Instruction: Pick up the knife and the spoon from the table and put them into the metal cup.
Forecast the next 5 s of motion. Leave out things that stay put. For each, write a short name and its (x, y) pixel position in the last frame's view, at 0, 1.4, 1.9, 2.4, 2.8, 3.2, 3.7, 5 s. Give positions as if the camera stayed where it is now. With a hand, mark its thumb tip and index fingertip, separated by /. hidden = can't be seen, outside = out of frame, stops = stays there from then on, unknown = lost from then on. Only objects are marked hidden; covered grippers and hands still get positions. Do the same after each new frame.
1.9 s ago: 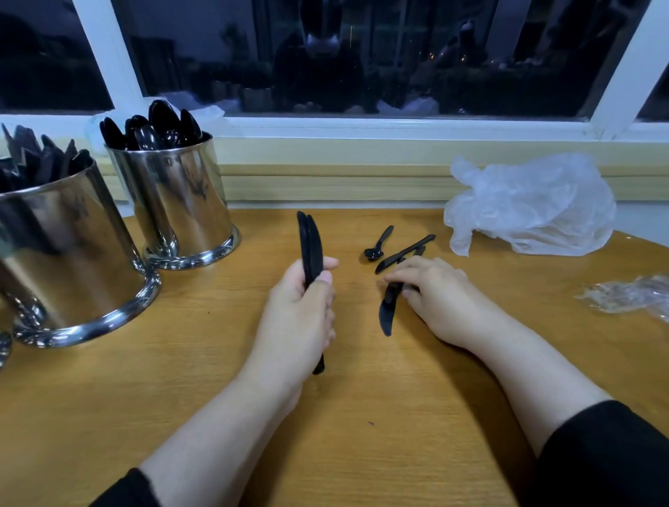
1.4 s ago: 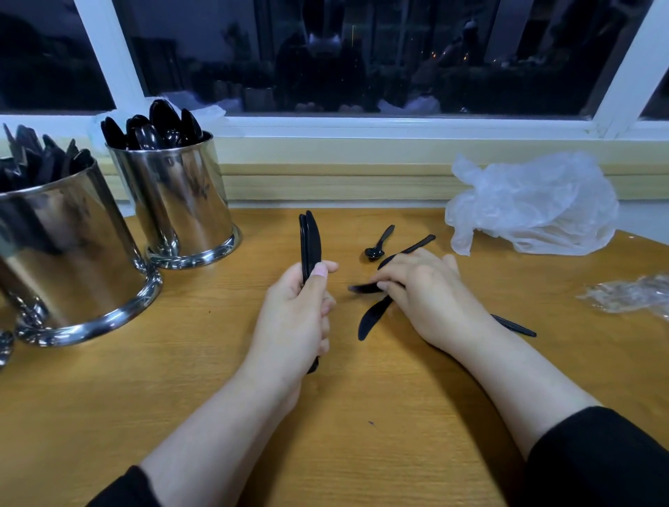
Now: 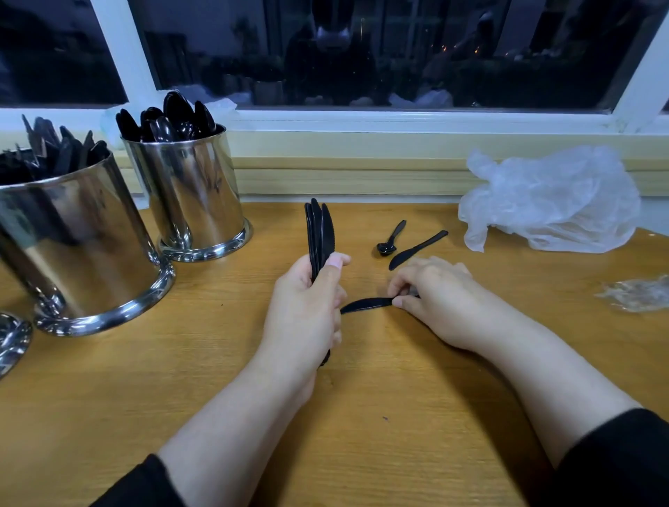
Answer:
bunch of black plastic knives: (321, 261) (310, 268) (318, 271) (311, 269) (310, 268) (303, 266) (284, 260) (305, 261)
black plastic knife: (418, 249) (414, 251) (404, 272) (382, 285) (369, 280) (337, 234) (304, 294) (301, 269)
black plastic spoon: (468, 326) (468, 326) (468, 326) (468, 326) (468, 326) (468, 326) (468, 326) (388, 235)
left hand: (337, 254)/(352, 256) (319, 244)/(342, 266) (332, 262)/(346, 258) (322, 259)/(336, 252) (321, 256)/(335, 249) (311, 240)/(333, 251) (282, 238)/(311, 251) (329, 244)/(322, 281)
right hand: (390, 293)/(386, 294) (430, 249)/(412, 232) (411, 268)/(402, 264) (380, 288)/(398, 280) (379, 281)/(391, 291) (346, 244)/(341, 242) (378, 255)/(364, 258) (410, 231)/(395, 229)

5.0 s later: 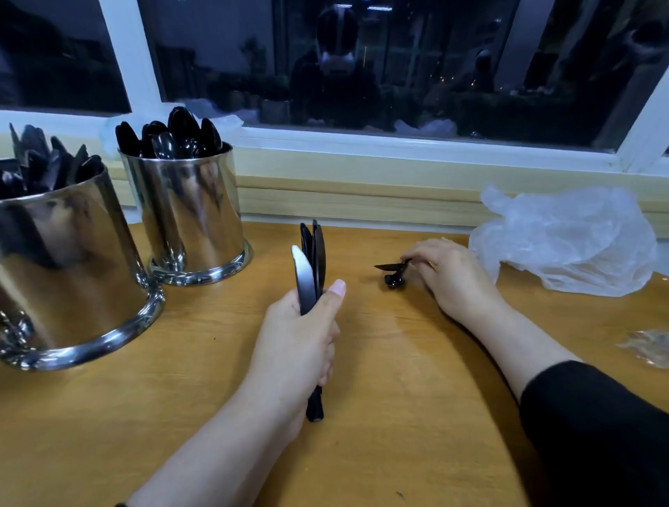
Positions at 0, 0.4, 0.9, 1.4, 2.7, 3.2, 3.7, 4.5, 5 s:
bunch of black plastic knives: (311, 298) (307, 292) (293, 290) (272, 274) (126, 261) (98, 308) outside outside hidden
black plastic knife: (308, 308) (303, 297) (290, 290) hidden hidden hidden hidden hidden hidden
black plastic spoon: (397, 267) (400, 277) (369, 266) (322, 293) (198, 118) stops
left hand: (339, 280)/(329, 322) (333, 271)/(330, 306) (319, 266)/(326, 286) (302, 274)/(296, 296) (170, 254)/(150, 304) (174, 328)/(107, 368) outside outside (112, 334)/(112, 379)
right hand: (420, 264)/(405, 260) (414, 275)/(385, 265) (385, 276)/(366, 266) (318, 287)/(304, 278) (144, 104)/(174, 147) (40, 249)/(95, 265) outside outside/(11, 156) (227, 320)/(233, 351)

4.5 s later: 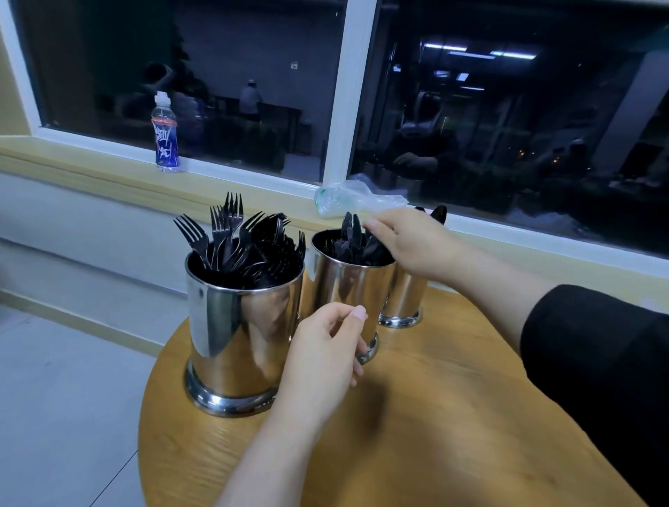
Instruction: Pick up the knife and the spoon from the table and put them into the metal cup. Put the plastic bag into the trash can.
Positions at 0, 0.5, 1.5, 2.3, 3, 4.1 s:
left hand: (355, 309)/(371, 324) (445, 361)/(448, 388) outside outside outside outside
right hand: (370, 218)/(389, 245) (521, 370)/(513, 390) outside outside outside outside

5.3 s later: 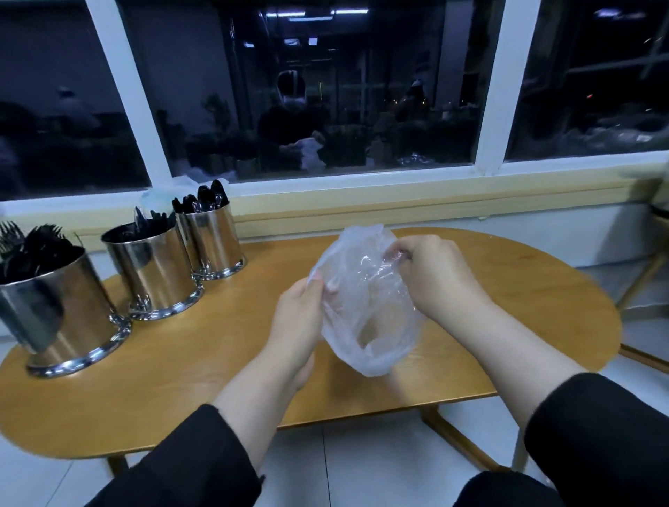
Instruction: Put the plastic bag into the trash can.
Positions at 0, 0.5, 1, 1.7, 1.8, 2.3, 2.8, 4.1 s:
white plastic bag: (366, 301) (337, 331) (342, 323) (370, 306) (380, 300) (448, 319) outside (659, 497)
clear plastic wrapper: (374, 277) (343, 349) (354, 341) (353, 346) (350, 337) hidden hidden hidden
left hand: (318, 275)/(340, 284) (283, 305)/(308, 307) (276, 291)/(304, 289) (348, 296)/(353, 282) (358, 288)/(364, 269) (492, 293)/(479, 280) outside (654, 499)/(642, 481)
right hand: (414, 261)/(385, 257) (347, 324)/(345, 327) (378, 313)/(396, 278) (388, 292)/(370, 281) (398, 289)/(413, 244) (483, 280)/(464, 266) outside (631, 486)/(636, 479)

